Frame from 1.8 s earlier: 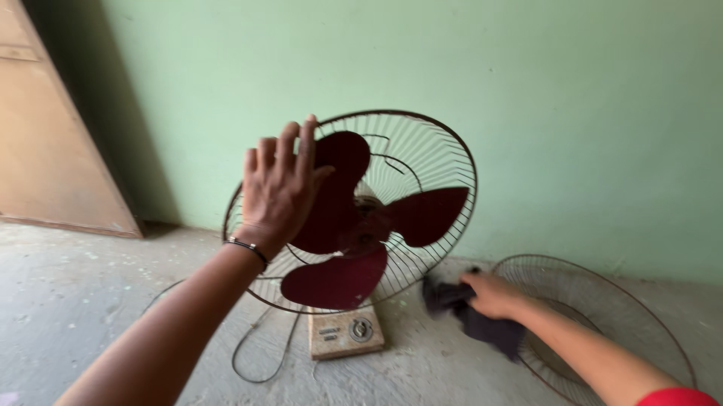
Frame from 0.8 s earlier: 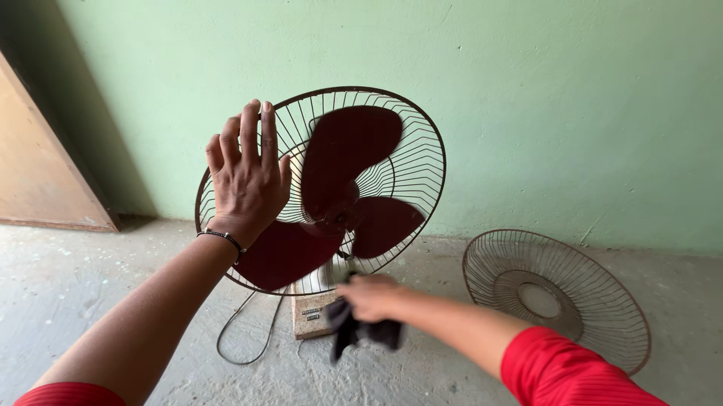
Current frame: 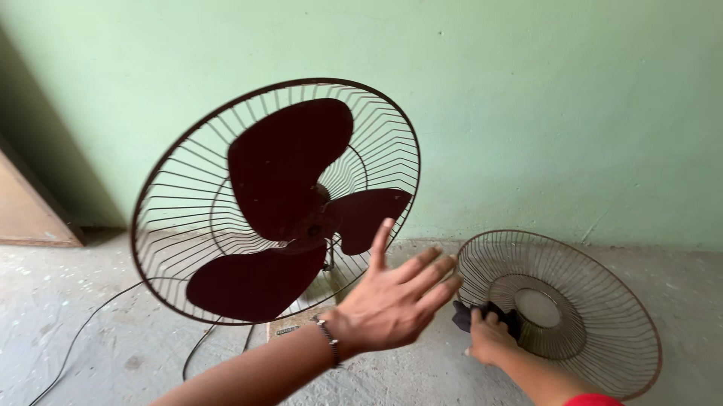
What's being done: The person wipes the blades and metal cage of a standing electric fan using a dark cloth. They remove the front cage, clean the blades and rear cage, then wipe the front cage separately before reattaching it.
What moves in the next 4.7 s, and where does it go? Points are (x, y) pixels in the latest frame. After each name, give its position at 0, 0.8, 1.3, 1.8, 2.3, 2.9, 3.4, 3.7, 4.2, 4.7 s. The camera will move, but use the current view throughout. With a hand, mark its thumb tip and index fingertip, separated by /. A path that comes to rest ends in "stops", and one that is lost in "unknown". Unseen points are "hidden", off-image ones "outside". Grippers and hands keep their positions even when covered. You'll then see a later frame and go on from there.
dark cloth: (488, 319) (506, 294) (418, 215) (366, 162) (374, 187) (428, 170) (458, 176) (358, 184) (437, 229) (427, 225)
round wire front fan cage: (554, 309) (542, 351) outside outside (337, 367) outside outside outside hidden hidden
left hand: (433, 296)/(459, 273) (399, 286)/(404, 251) (377, 234)/(351, 262) (339, 217)/(324, 252) (334, 220)/(328, 242) (306, 215)/(307, 251) (294, 225)/(287, 254) (327, 213)/(310, 181) (282, 224)/(260, 252) (282, 232)/(260, 255)
right hand: (472, 346)/(478, 316) (473, 284)/(461, 276) (427, 231)/(412, 211) (383, 159)/(377, 131) (407, 191)/(389, 169) (460, 186)/(454, 154) (475, 171)/(483, 146) (372, 198)/(356, 164) (448, 242)/(456, 242) (440, 229)/(425, 197)

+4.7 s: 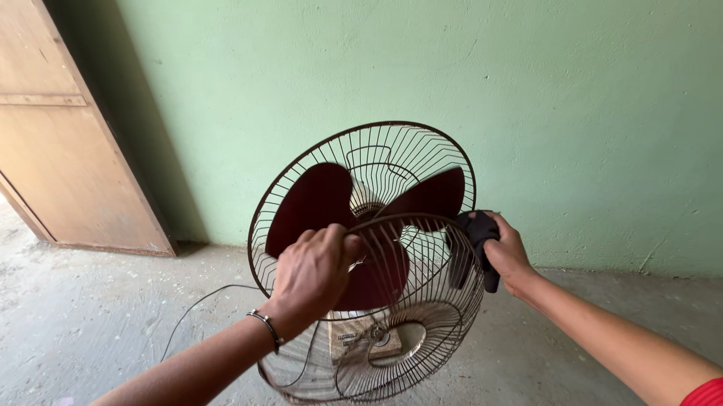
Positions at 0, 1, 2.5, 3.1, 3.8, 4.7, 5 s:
dark cloth: (474, 242) (427, 233) (448, 247) (443, 206) (470, 226) (457, 283) (489, 230)
round wire front fan cage: (378, 316) (433, 323) (383, 333) (401, 320) (388, 314) (359, 331) (406, 319)
left hand: (358, 237)/(339, 255) (417, 232)/(396, 261) (387, 230)/(366, 258) (392, 227)/(374, 249) (354, 229)/(346, 237) (367, 234)/(343, 261) (359, 229)/(347, 266)
right hand: (487, 247)/(473, 218) (445, 211)/(423, 192) (455, 228)/(449, 220) (466, 206)/(469, 184) (490, 227)/(492, 206) (478, 275)/(475, 264) (512, 229)/(508, 218)

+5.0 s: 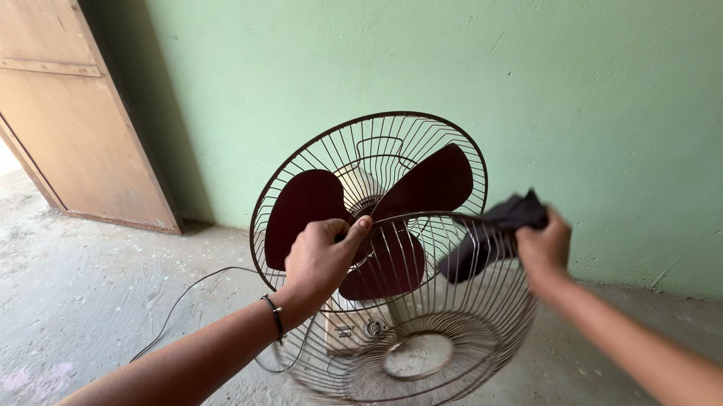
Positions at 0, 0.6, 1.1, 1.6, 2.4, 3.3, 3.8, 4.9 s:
dark cloth: (497, 231) (420, 188) (456, 191) (484, 243) (437, 197) (446, 259) (421, 318) (432, 341)
round wire front fan cage: (407, 316) (402, 318) (400, 309) (397, 306) (378, 311) (362, 306) (370, 314) (398, 305)
left hand: (365, 221)/(349, 258) (438, 223)/(404, 235) (423, 204)/(398, 236) (407, 209)/(383, 239) (360, 211)/(346, 237) (367, 196)/(361, 231) (378, 214)/(376, 226) (410, 187)/(411, 192)
right hand: (522, 232)/(519, 221) (444, 202)/(438, 174) (475, 202)/(470, 184) (510, 233)/(509, 227) (445, 223)/(442, 201) (437, 310)/(429, 278) (431, 292)/(440, 279) (447, 341)/(452, 318)

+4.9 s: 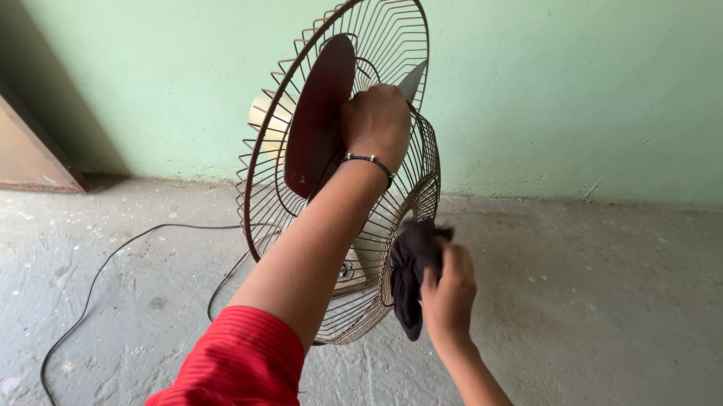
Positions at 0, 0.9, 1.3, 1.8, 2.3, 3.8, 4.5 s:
dark cloth: (415, 268) (405, 283) (427, 235) (414, 290) (416, 253) (604, 285) (619, 311)
round wire front fan cage: (378, 237) (396, 224) (391, 228) (398, 232) (407, 234) (469, 258) (556, 286)
left hand: (388, 106)/(387, 112) (386, 107)/(388, 115) (392, 111)/(393, 120) (401, 110)/(401, 121) (413, 105)/(411, 121) (571, 182)/(538, 202) (627, 217)/(570, 212)
right hand: (429, 267)/(433, 245) (397, 265)/(405, 279) (428, 223)/(422, 228) (424, 293)/(427, 276) (413, 278)/(420, 260) (604, 293)/(626, 283) (631, 295)/(621, 291)

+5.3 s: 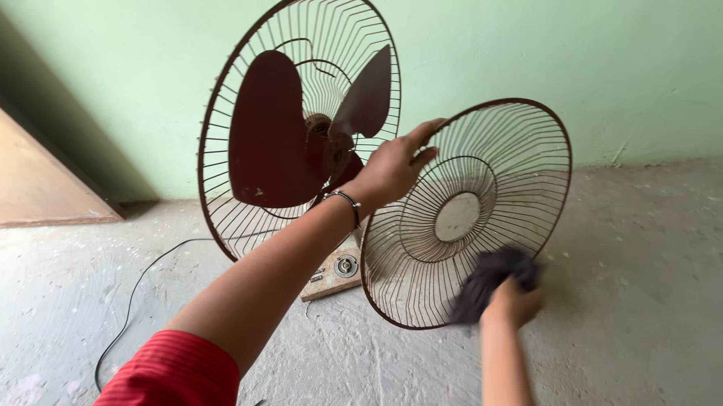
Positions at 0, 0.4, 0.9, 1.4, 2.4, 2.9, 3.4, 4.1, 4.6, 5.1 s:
dark cloth: (494, 282) (500, 197) (422, 259) (487, 203) (473, 281) (517, 207) (424, 289) (513, 156) (469, 183) (419, 293)
round wire front fan cage: (465, 214) (473, 216) (475, 217) (470, 217) (458, 216) (469, 215) (460, 220) (462, 226) (475, 227) (464, 226)
left hand: (441, 147)/(443, 118) (464, 148)/(470, 123) (459, 148)/(463, 122) (459, 145)/(459, 123) (426, 153)/(427, 129) (454, 148)/(454, 126) (438, 135)/(437, 127) (433, 166)/(434, 139) (456, 165)/(457, 140) (422, 159)/(427, 142)
right hand: (507, 262)/(509, 256) (448, 184)/(457, 170) (425, 273)/(422, 264) (488, 190)/(517, 180) (483, 285)/(490, 284) (500, 220)/(526, 196) (407, 300)/(408, 301) (524, 145)/(538, 151) (436, 183)/(429, 169) (426, 312)/(434, 297)

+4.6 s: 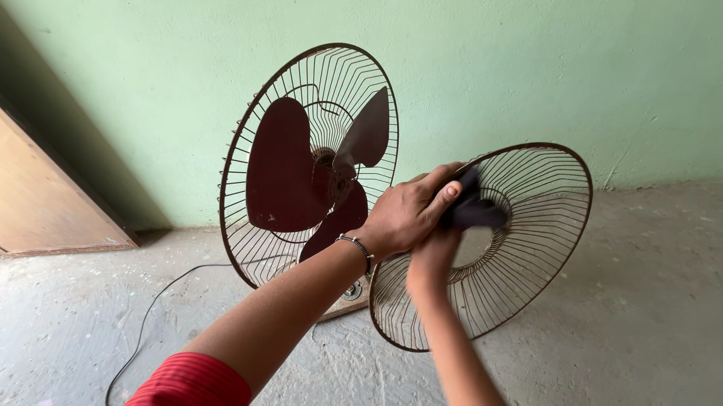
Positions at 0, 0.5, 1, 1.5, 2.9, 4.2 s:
dark cloth: (472, 205) (429, 313) (511, 152) (573, 262) (386, 297) (484, 213)
round wire front fan cage: (479, 245) (469, 244) (474, 248) (476, 247) (430, 244) (448, 240)
left hand: (459, 189)/(459, 167) (428, 184)/(432, 168) (448, 192)/(453, 161) (437, 202)/(440, 176) (385, 191)/(383, 171) (486, 156)/(479, 149)
right hand: (442, 206)/(434, 193) (437, 332)/(444, 317) (486, 163)/(507, 134) (606, 240)/(608, 260) (375, 330)/(373, 319) (474, 231)/(488, 203)

